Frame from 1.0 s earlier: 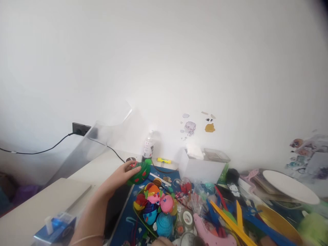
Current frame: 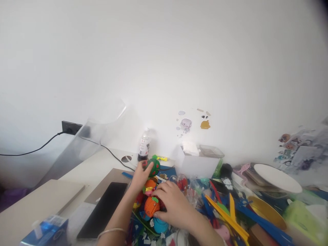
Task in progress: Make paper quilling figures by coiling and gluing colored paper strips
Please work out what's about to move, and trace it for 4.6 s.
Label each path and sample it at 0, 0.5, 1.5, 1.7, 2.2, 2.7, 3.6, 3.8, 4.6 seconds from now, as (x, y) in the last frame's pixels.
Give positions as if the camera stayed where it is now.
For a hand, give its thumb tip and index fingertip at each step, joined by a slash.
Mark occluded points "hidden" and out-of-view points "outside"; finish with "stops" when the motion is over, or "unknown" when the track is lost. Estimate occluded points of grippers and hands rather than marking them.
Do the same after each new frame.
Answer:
green quilled figure with red spots: (153, 166) (155, 165) (153, 167) (151, 167) (158, 165) (160, 165) (156, 166) (156, 166) (172, 171)
orange quilled figure: (152, 206) (152, 211) (154, 200) (153, 200) (153, 203) (148, 218) (153, 209) (155, 200) (159, 198)
left hand: (153, 161)/(148, 161) (155, 162)/(150, 158) (152, 159)/(151, 161) (149, 158)/(151, 162) (159, 169)/(157, 156) (158, 162)/(158, 158) (154, 159)/(153, 161) (154, 160)/(153, 161) (170, 164)/(171, 160)
right hand: (154, 217)/(150, 197) (149, 221)/(149, 198) (151, 213)/(153, 190) (151, 210)/(153, 191) (147, 216)/(153, 189) (144, 232)/(149, 203) (150, 224)/(153, 191) (153, 212)/(154, 188) (177, 189)/(184, 169)

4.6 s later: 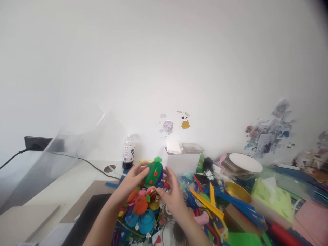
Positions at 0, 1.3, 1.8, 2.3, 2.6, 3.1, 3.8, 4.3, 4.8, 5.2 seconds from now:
green quilled figure with red spots: (154, 173) outside (310, 234) stops
gray paper coil: hidden (176, 222) (176, 222) (176, 222) (176, 222) (177, 227) (179, 218) (183, 223) (180, 216) (175, 215)
right hand: (158, 188)/(165, 169) outside outside outside outside (188, 241)/(186, 226) (186, 215)/(186, 216) (194, 219)/(190, 222) (189, 222)/(189, 220) (184, 223)/(182, 218)

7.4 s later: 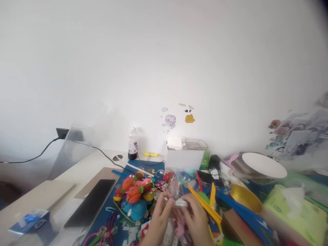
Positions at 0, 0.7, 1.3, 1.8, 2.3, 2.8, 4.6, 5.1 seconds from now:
left hand: (173, 199)/(175, 200) (174, 204)/(173, 213) (175, 209)/(175, 210) (172, 206)/(175, 196) (173, 198)/(176, 195) (172, 208)/(178, 197) unknown
right hand: (184, 204)/(180, 202) (186, 206)/(176, 199) (180, 208)/(174, 198) (180, 205)/(174, 197) (177, 205)/(172, 199) (164, 228)/(168, 190) (182, 219)/(173, 214) (184, 224)/(173, 225)

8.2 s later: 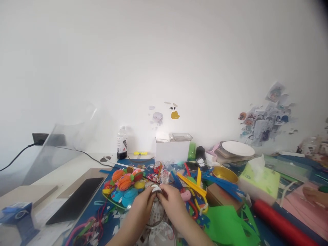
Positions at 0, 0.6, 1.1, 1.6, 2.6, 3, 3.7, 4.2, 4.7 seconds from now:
left hand: (155, 193)/(160, 192) (159, 190)/(155, 198) (158, 192)/(155, 202) (158, 192)/(158, 196) (155, 196)/(156, 193) (159, 194)/(156, 193) (157, 193)/(157, 193) (157, 193)/(157, 194) (159, 191)/(156, 191)

